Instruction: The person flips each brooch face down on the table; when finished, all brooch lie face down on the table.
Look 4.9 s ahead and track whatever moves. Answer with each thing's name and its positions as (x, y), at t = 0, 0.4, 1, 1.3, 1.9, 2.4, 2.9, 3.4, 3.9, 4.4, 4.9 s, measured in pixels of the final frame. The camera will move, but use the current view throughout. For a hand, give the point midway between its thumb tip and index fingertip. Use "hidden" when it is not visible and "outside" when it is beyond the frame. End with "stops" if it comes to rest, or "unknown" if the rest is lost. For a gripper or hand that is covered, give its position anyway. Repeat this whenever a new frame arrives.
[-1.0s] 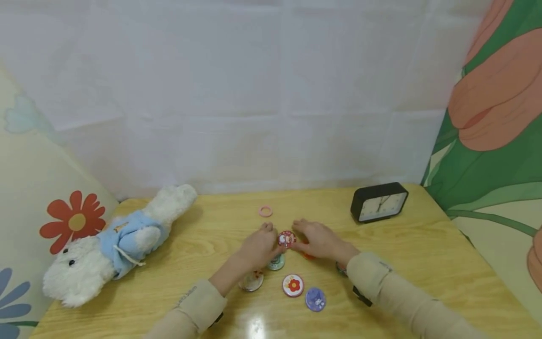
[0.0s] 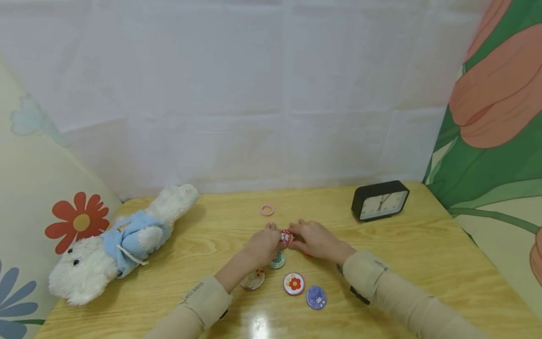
left hand: (265, 242) (265, 241) (265, 239) (266, 238) (266, 235) (266, 239) (249, 263) (250, 262) (252, 261) (252, 256) (252, 256)
right hand: (270, 235) (271, 231) (272, 228) (273, 229) (272, 231) (273, 234) (263, 259) (260, 258) (260, 260) (263, 255) (259, 251)

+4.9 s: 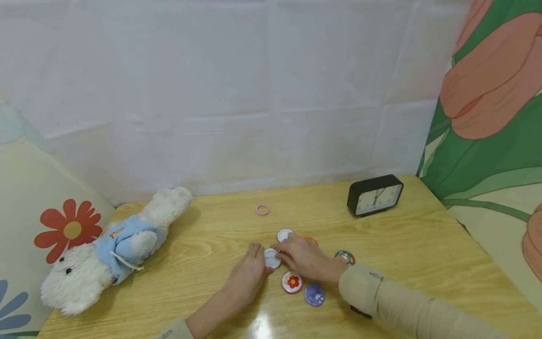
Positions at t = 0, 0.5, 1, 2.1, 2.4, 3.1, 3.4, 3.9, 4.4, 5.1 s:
left hand: (250, 256) (251, 257) (252, 257) (286, 250) (286, 251) (286, 249) (287, 247) (284, 245) (281, 245) (280, 247)
right hand: (256, 251) (256, 256) (257, 253) (294, 248) (294, 250) (294, 249) (296, 245) (295, 242) (293, 245) (293, 249)

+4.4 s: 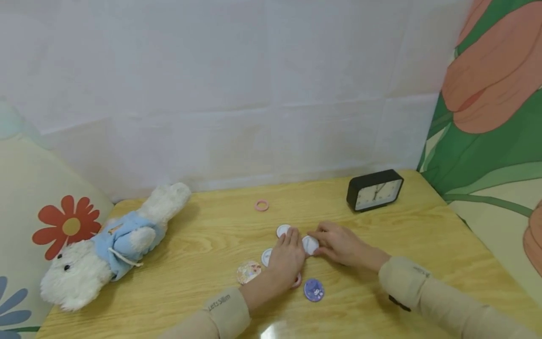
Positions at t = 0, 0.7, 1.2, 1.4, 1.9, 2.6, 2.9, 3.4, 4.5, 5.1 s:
left hand: (280, 241) (279, 244) (261, 262) (264, 263) (271, 272) (272, 274) (272, 273) (272, 270) (272, 268) (258, 269)
right hand: (293, 241) (292, 245) (279, 263) (278, 263) (277, 271) (277, 275) (277, 274) (277, 270) (276, 268) (271, 264)

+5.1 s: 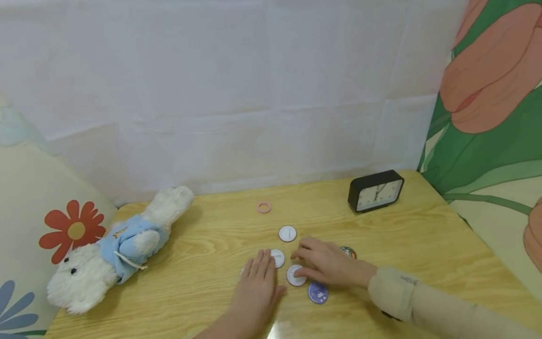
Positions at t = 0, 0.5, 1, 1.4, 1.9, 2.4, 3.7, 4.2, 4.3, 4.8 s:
left hand: (261, 270) (229, 276) (231, 280) (231, 279) (231, 279) (230, 277) (232, 277) (284, 289) (288, 292) (291, 293)
right hand: (275, 265) (244, 268) (241, 270) (241, 272) (239, 273) (239, 267) (247, 266) (295, 272) (298, 277) (297, 287)

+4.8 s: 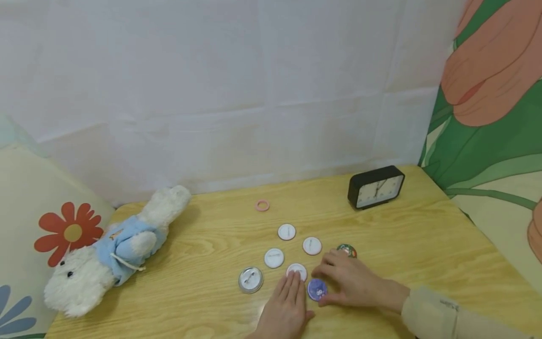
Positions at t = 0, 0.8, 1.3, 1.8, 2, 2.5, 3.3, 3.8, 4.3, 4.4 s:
left hand: (291, 293) (295, 287) (293, 289) (293, 286) (293, 285) (293, 282) (294, 284) (316, 266) stops
right hand: (296, 286) (293, 291) (295, 292) (294, 286) (295, 284) (298, 282) (295, 284) (325, 256) stops

